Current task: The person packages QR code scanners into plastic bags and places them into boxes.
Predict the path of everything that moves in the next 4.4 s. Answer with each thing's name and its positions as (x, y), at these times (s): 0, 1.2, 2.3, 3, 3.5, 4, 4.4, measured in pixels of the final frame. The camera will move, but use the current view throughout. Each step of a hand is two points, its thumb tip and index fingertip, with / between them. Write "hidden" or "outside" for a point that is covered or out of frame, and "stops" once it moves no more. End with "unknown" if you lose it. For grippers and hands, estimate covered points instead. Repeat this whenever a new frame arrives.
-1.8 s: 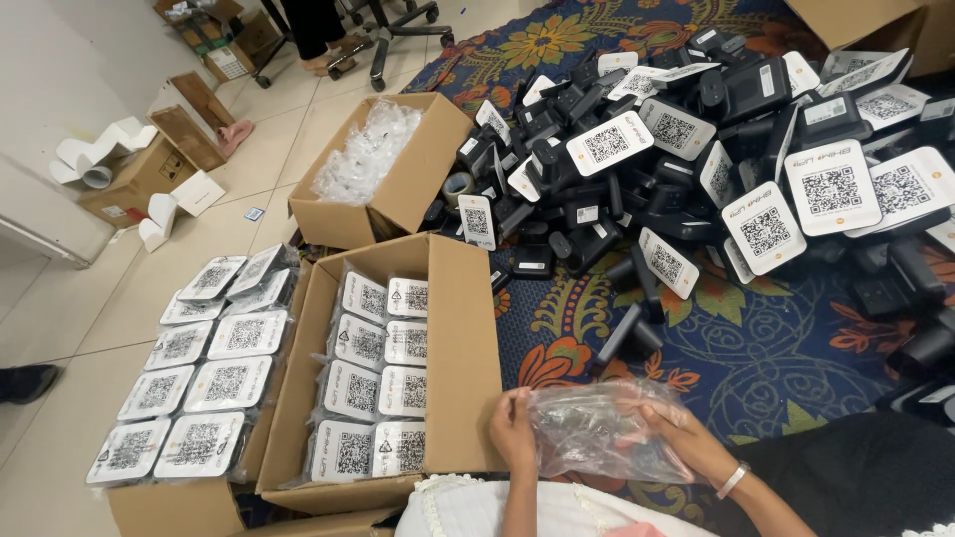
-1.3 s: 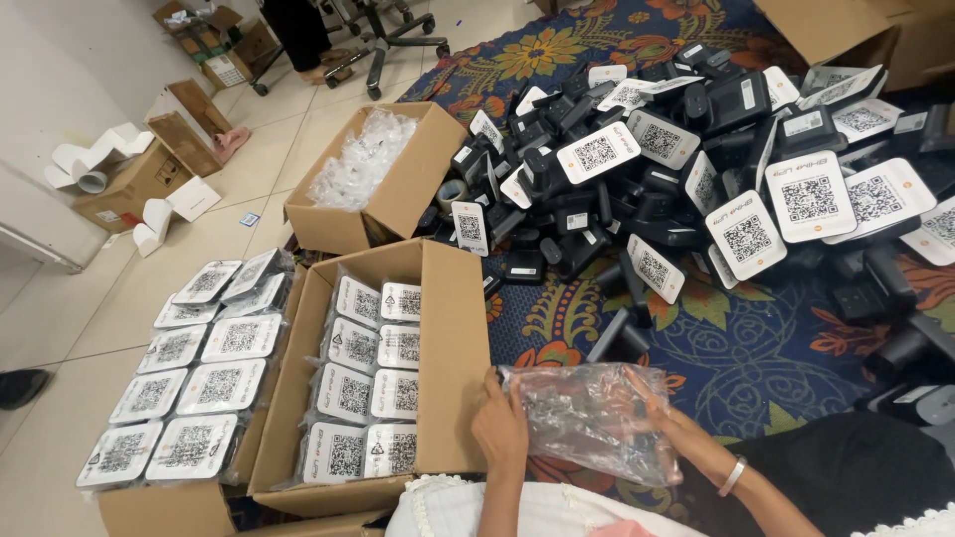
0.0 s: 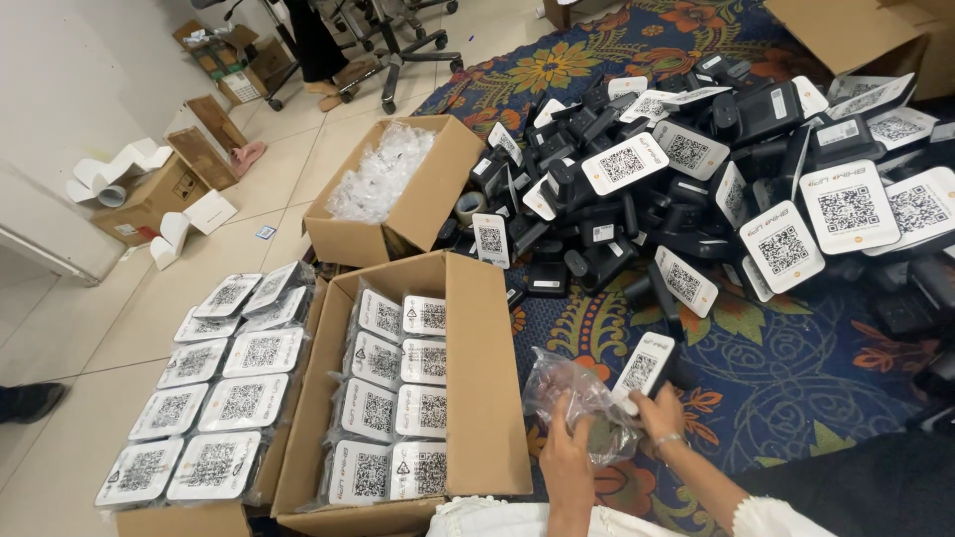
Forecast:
clear plastic bag: (579, 406) (600, 413) (640, 398) (635, 432) (659, 471) (648, 459) (644, 454)
black scanner with white QR plate: (648, 371) (757, 422) (702, 438) (667, 449) (697, 510) (687, 503) (685, 498)
left hand: (576, 443)/(588, 419) (576, 414)/(590, 380) (649, 477)/(676, 403) (710, 483)/(706, 420) (627, 450)/(614, 416) (575, 422)/(576, 410) (565, 403)/(554, 392)
right hand: (632, 393)/(646, 390) (790, 424)/(752, 413) (712, 443)/(697, 450) (647, 421)/(665, 438) (635, 431)/(629, 430) (695, 425)/(681, 422) (691, 364)/(683, 361)

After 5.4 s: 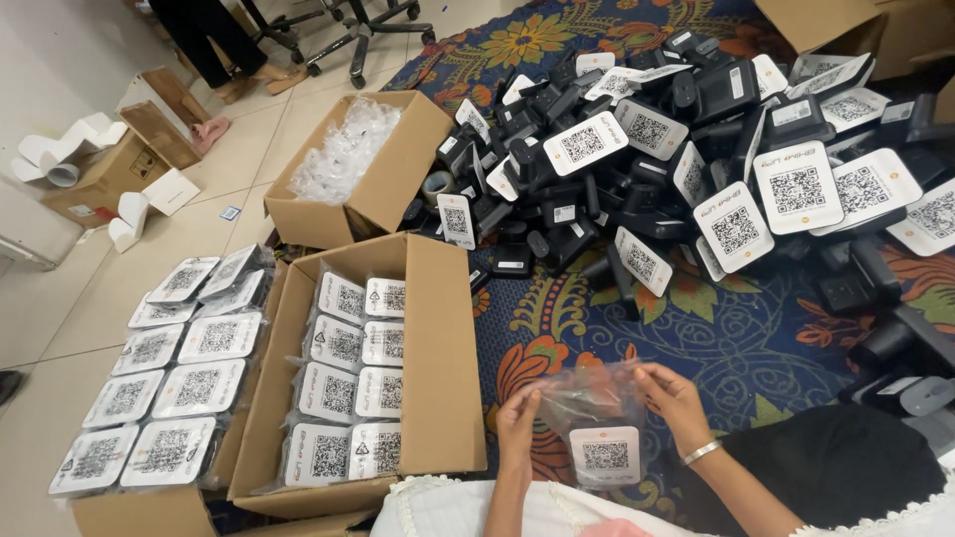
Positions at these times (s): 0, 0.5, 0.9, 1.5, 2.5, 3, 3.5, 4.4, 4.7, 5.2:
clear plastic bag: (597, 418) (595, 421) (603, 426) (598, 433) (585, 390) (445, 394) (360, 418) (350, 440) (358, 433) (358, 433)
black scanner with white QR plate: (604, 447) (604, 448) (609, 449) (601, 448) (585, 390) (451, 394) (365, 418) (351, 440) (363, 432) (363, 432)
left hand: (538, 392)/(544, 384) (541, 396)/(547, 392) (558, 382)/(570, 380) (546, 370)/(547, 363) (549, 396)/(539, 380) (430, 425)/(396, 403) (332, 447)/(300, 435) (355, 463)/(331, 454) outside outside
right hand: (640, 375)/(629, 371) (626, 388)/(612, 376) (623, 376)/(608, 371) (594, 393)/(581, 376) (608, 406)/(597, 397) (456, 390)/(445, 350) (367, 401)/(323, 392) (383, 436)/(339, 413) (343, 476)/(333, 441) outside

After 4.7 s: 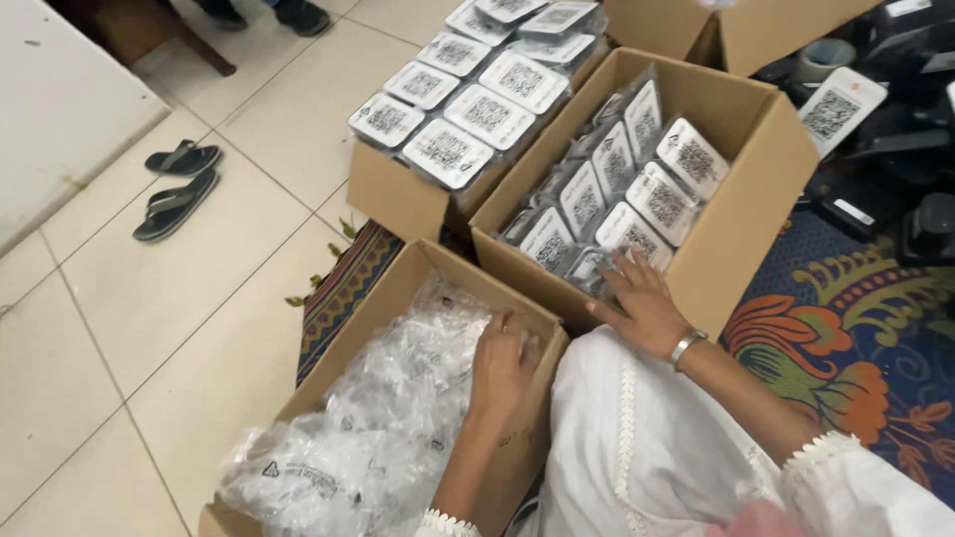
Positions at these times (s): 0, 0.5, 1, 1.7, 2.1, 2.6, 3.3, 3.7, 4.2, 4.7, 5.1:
clear plastic bag: hidden (502, 361) (591, 322) (903, 424) (867, 391) (893, 423) (884, 449) (909, 449) (943, 393) (916, 364) (919, 324)
left hand: (533, 340)/(522, 315) (501, 404)/(486, 381) (586, 309)/(584, 296) (836, 381)/(824, 391) (789, 341)/(791, 352) (802, 358)/(792, 354) (788, 353)/(796, 360) (833, 323)/(827, 326) (828, 269)/(819, 272) (808, 235)/(797, 234) outside
right hand: (592, 307)/(597, 271) (513, 382)/(539, 391) (580, 348)/(597, 292) (954, 487)/(938, 469) (941, 482)/(937, 473) outside outside outside/(881, 400) outside/(912, 318) outside/(938, 303) outside/(931, 314)

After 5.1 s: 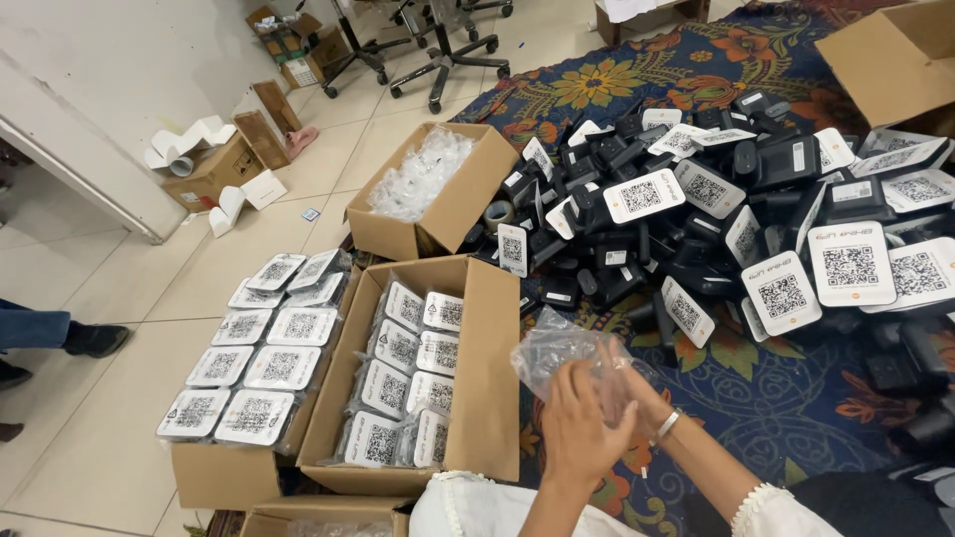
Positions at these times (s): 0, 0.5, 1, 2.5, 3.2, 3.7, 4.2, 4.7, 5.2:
clear plastic bag: (570, 362) (591, 409) (605, 422) (594, 435) (607, 441) (588, 437) (619, 458) (631, 504) (607, 472)
black scanner with white QR plate: (655, 324) (655, 324) (655, 328) (655, 445) (635, 491) (627, 470) (605, 444) (634, 509) (609, 489)
left hand: (632, 399)/(586, 362) (544, 397)/(550, 391) (567, 409)/(572, 417) (608, 393)/(606, 392) (612, 420)/(615, 417) (646, 487)/(650, 459) (658, 504)/(663, 476) (621, 457)/(617, 458) (568, 438)/(610, 419)
right hand: (615, 341)/(597, 342) (683, 342)/(663, 362) (667, 346)/(661, 343) (689, 489)/(677, 462) (663, 532)/(657, 497) (664, 506)/(654, 498) (624, 462)/(614, 458) (619, 470)/(608, 457) (671, 436)/(624, 434)

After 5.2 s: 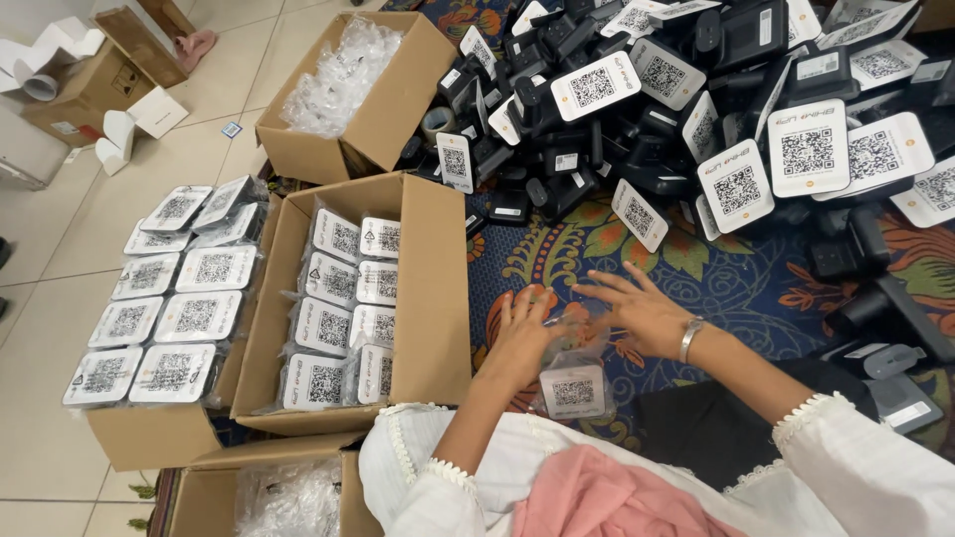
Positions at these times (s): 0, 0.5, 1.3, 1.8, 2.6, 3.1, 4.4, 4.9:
clear plastic bag: (571, 373) (567, 354) (571, 360) (573, 374) (589, 388) (579, 336) (381, 313) (375, 310)
black scanner with white QR plate: (573, 389) (573, 383) (577, 387) (576, 389) (589, 394) (579, 339) (383, 312) (376, 309)
left hand: (533, 345)/(573, 322) (511, 331)/(533, 315) (534, 344)/(541, 335) (556, 342)/(560, 333) (592, 384)/(581, 346) (551, 340)/(548, 338) (381, 310)/(372, 326) (381, 311)/(373, 326)
right hand: (633, 332)/(587, 335) (628, 304)/(623, 295) (592, 326)/(584, 314) (564, 336)/(551, 311) (582, 343)/(578, 335) (600, 348)/(593, 347) (400, 284)/(372, 292) (402, 289)/(371, 275)

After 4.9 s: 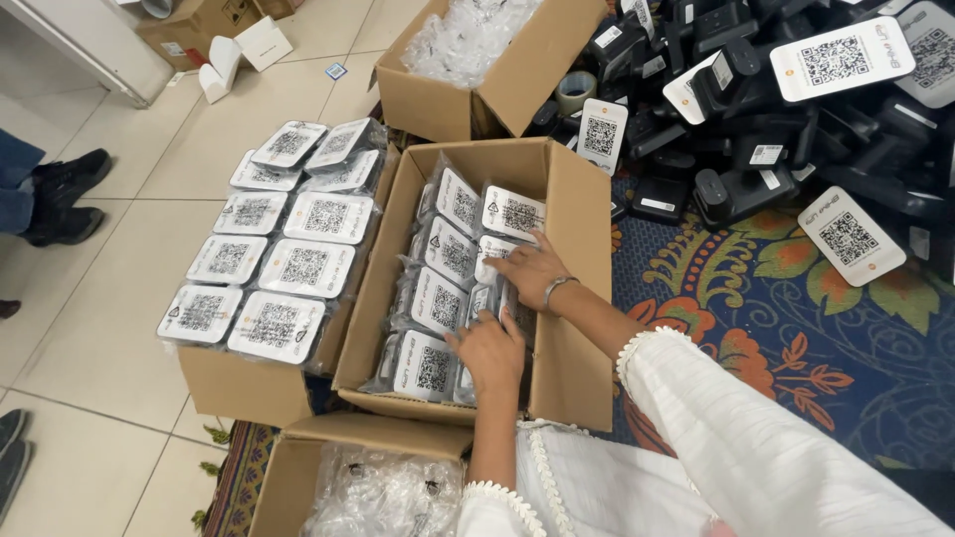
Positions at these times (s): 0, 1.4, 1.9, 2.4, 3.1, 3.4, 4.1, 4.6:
clear plastic bag: hidden outside (441, 490) (707, 441) (698, 392) (711, 392) (709, 405) (736, 447)
left hand: (503, 311)/(486, 325) outside (374, 502)/(372, 496) (645, 351)/(641, 356) (600, 330)/(606, 336) (588, 326)/(590, 328) (611, 337)/(620, 330) (652, 354)/(665, 345)
right hand: (523, 288)/(490, 264) outside (466, 484)/(459, 450) (785, 428)/(785, 409) (777, 432)/(761, 420) (860, 446)/(854, 446) (834, 457)/(786, 430) (775, 481)/(701, 398)

